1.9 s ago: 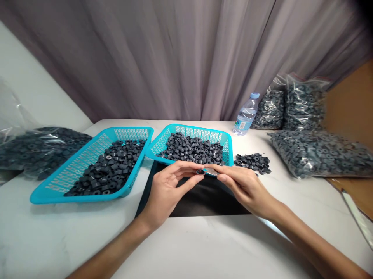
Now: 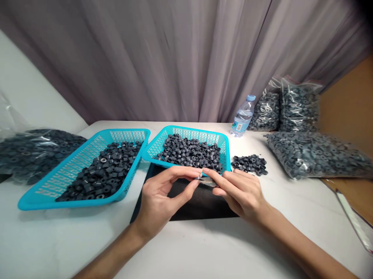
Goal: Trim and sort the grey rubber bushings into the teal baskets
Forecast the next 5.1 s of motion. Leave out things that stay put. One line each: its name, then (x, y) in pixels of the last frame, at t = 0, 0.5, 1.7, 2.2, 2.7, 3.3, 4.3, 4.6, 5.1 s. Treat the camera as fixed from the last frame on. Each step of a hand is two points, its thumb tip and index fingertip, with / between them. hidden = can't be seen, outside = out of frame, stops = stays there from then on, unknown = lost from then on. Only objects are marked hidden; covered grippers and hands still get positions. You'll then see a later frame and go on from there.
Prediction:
small metal trimming snips: (207, 181) (208, 181) (207, 182) (207, 181) (215, 177) (211, 170) (210, 172) stops
left hand: (195, 183)/(198, 178) (197, 185)/(200, 178) (197, 185)/(201, 179) (196, 184)/(200, 178) (200, 183)/(201, 173) (199, 178)/(200, 169) (200, 180)/(203, 168) stops
right hand: (217, 191)/(206, 171) (216, 191)/(205, 167) (216, 190)/(206, 171) (215, 188)/(206, 168) (221, 184)/(211, 167) (220, 175)/(208, 178) (219, 176)/(220, 196) (218, 177)/(216, 195) (217, 178)/(205, 183)

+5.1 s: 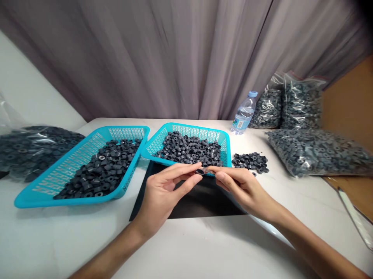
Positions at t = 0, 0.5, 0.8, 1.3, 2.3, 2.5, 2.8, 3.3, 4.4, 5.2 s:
small metal trimming snips: (210, 170) (218, 158) (227, 157) (229, 156) (234, 158) (233, 158) (234, 159) (232, 159) (228, 159) (227, 157)
grey rubber bushing: (199, 171) (158, 147) hidden hidden hidden hidden hidden hidden hidden hidden
grey rubber bushing: hidden hidden hidden hidden (197, 156) (195, 160) (198, 165) (200, 168) hidden hidden
left hand: (200, 177)/(203, 166) (162, 150)/(159, 151) (107, 150)/(104, 152) (173, 148)/(173, 149) (202, 154)/(198, 154) (197, 164)/(196, 161) (199, 171)/(202, 162) (200, 165)/(204, 168) (200, 144)/(201, 145) (194, 145)/(190, 144)
right hand: (217, 175)/(205, 181) (218, 164)/(216, 159) (220, 161)/(224, 160) (226, 161)/(226, 163) (229, 162)/(237, 167) (228, 162)/(233, 167) (229, 164)/(230, 167) (228, 164)/(231, 168) (229, 162)/(232, 168) (230, 161)/(232, 166)

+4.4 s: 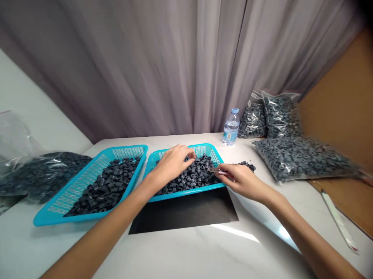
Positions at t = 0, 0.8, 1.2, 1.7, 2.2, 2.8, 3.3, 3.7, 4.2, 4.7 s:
grey rubber bushing: hidden (182, 163) (183, 179) (184, 181) (182, 179) (181, 184) hidden hidden hidden hidden
grey rubber bushing: hidden hidden hidden hidden hidden hidden hidden hidden (195, 152) (184, 174)
left hand: (192, 160)/(193, 160) (185, 161)/(182, 161) (185, 183)/(186, 176) (185, 185)/(189, 179) (183, 182)/(188, 178) (178, 181)/(187, 179) (136, 155)/(139, 155) (197, 161)/(198, 160) (199, 154)/(198, 158) (185, 176)/(187, 172)

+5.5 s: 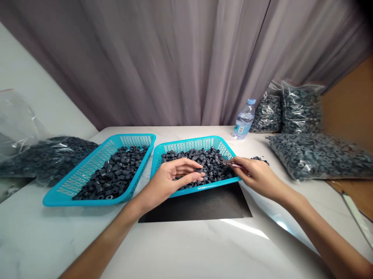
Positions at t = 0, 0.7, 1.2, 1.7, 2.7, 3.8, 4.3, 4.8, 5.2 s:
small metal trimming snips: (231, 164) (229, 165) (229, 166) (230, 165) (229, 165) (240, 156) (234, 159) stops
grey rubber bushing: (200, 171) (123, 148) hidden hidden hidden hidden hidden hidden hidden
grey rubber bushing: hidden hidden hidden hidden (188, 170) (188, 174) (188, 174) (186, 174) (122, 150)
left hand: (201, 176)/(202, 169) (124, 144)/(121, 148) (159, 155)/(159, 152) (185, 154)/(185, 155) (190, 175)/(190, 168) (187, 174)/(195, 172) (187, 172)/(193, 180) (186, 169)/(189, 182) (128, 149)/(127, 149)
right hand: (236, 168)/(232, 170) (235, 169)/(231, 170) (234, 169)/(230, 171) (233, 168)/(230, 170) (233, 168)/(230, 170) (238, 160)/(239, 162) (231, 162)/(231, 166) stops

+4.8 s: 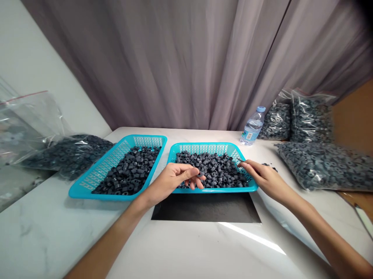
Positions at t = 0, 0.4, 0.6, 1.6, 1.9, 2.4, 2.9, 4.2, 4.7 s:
grey rubber bushing: (200, 174) (139, 149) hidden hidden hidden hidden hidden hidden hidden
grey rubber bushing: hidden hidden hidden (198, 170) (201, 172) (207, 176) (201, 172) hidden hidden
grey rubber bushing: hidden hidden hidden hidden hidden hidden hidden (190, 179) (188, 165)
left hand: (201, 170)/(202, 182) (144, 148)/(142, 148) (155, 149)/(153, 146) (199, 168)/(200, 169) (197, 161)/(205, 169) (208, 176)/(209, 176) (202, 170)/(202, 173) (191, 177)/(186, 182) (191, 163)/(184, 168)

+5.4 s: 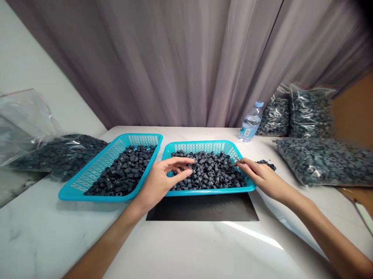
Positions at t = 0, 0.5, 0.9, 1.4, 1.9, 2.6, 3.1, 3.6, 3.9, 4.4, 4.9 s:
grey rubber bushing: (191, 167) (192, 166) (194, 167) (169, 150) (186, 163) hidden hidden hidden hidden hidden hidden
grey rubber bushing: hidden hidden hidden hidden hidden hidden (197, 181) (190, 167) (188, 169) (193, 171) (185, 166)
left hand: (193, 171)/(194, 163) (194, 170)/(193, 163) (195, 172)/(195, 164) (172, 154)/(171, 150) (188, 169)/(188, 161) (161, 154)/(161, 152) (199, 183)/(198, 184) (192, 172)/(190, 174) (190, 170)/(186, 170) (194, 176)/(197, 170) (183, 169)/(184, 160)

